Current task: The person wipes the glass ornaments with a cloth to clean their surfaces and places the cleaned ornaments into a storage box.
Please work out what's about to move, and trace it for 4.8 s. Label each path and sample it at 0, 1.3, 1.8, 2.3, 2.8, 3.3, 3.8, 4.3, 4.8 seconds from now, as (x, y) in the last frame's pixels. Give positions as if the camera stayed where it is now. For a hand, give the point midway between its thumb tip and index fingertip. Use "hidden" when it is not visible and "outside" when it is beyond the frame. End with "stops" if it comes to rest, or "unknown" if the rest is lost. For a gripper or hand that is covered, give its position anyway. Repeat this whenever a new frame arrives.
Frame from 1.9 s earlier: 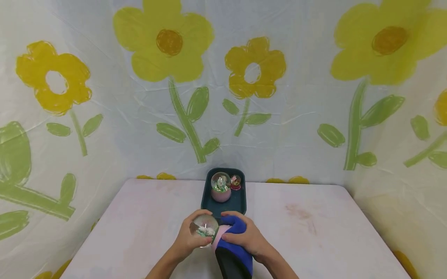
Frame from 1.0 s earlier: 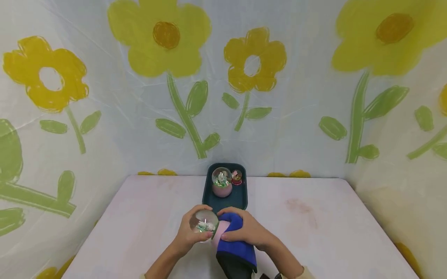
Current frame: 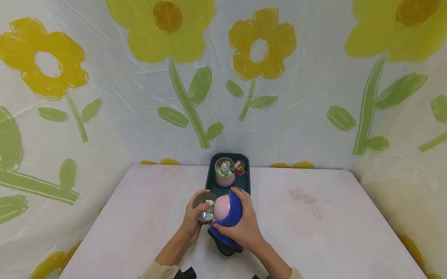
glass snow globe with pink base: (213, 208) (210, 211) (207, 209) (211, 208) (212, 193) (226, 183) (235, 179) stops
blue and black cleaning cloth: (229, 225) (230, 229) (240, 230) (248, 236) (253, 236) (258, 236) (261, 233) stops
left hand: (216, 197) (212, 200) (207, 201) (214, 196) (216, 186) (232, 177) (245, 172) stops
right hand: (230, 206) (231, 217) (237, 218) (246, 218) (250, 218) (256, 216) (260, 212) (262, 210) (264, 210)

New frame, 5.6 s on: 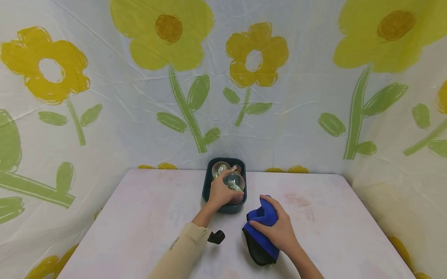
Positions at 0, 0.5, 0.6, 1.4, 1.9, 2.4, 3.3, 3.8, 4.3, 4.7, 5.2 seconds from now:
blue and black cleaning cloth: (261, 232) (264, 231) (265, 231) (277, 223) (285, 218) (286, 211) (281, 196) (276, 196) (275, 196) (278, 195) (279, 196)
left hand: (246, 182) (244, 186) (244, 187) (243, 184) (243, 182) (241, 183) (209, 193) (211, 197) stops

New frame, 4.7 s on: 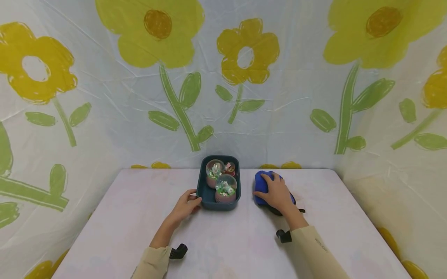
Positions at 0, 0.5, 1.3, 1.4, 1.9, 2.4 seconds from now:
blue and black cleaning cloth: (272, 191) (272, 192) (283, 178) (282, 179) (274, 189) (273, 189)
right hand: (266, 183) (266, 186) (287, 165) (282, 168) (267, 186) (267, 184)

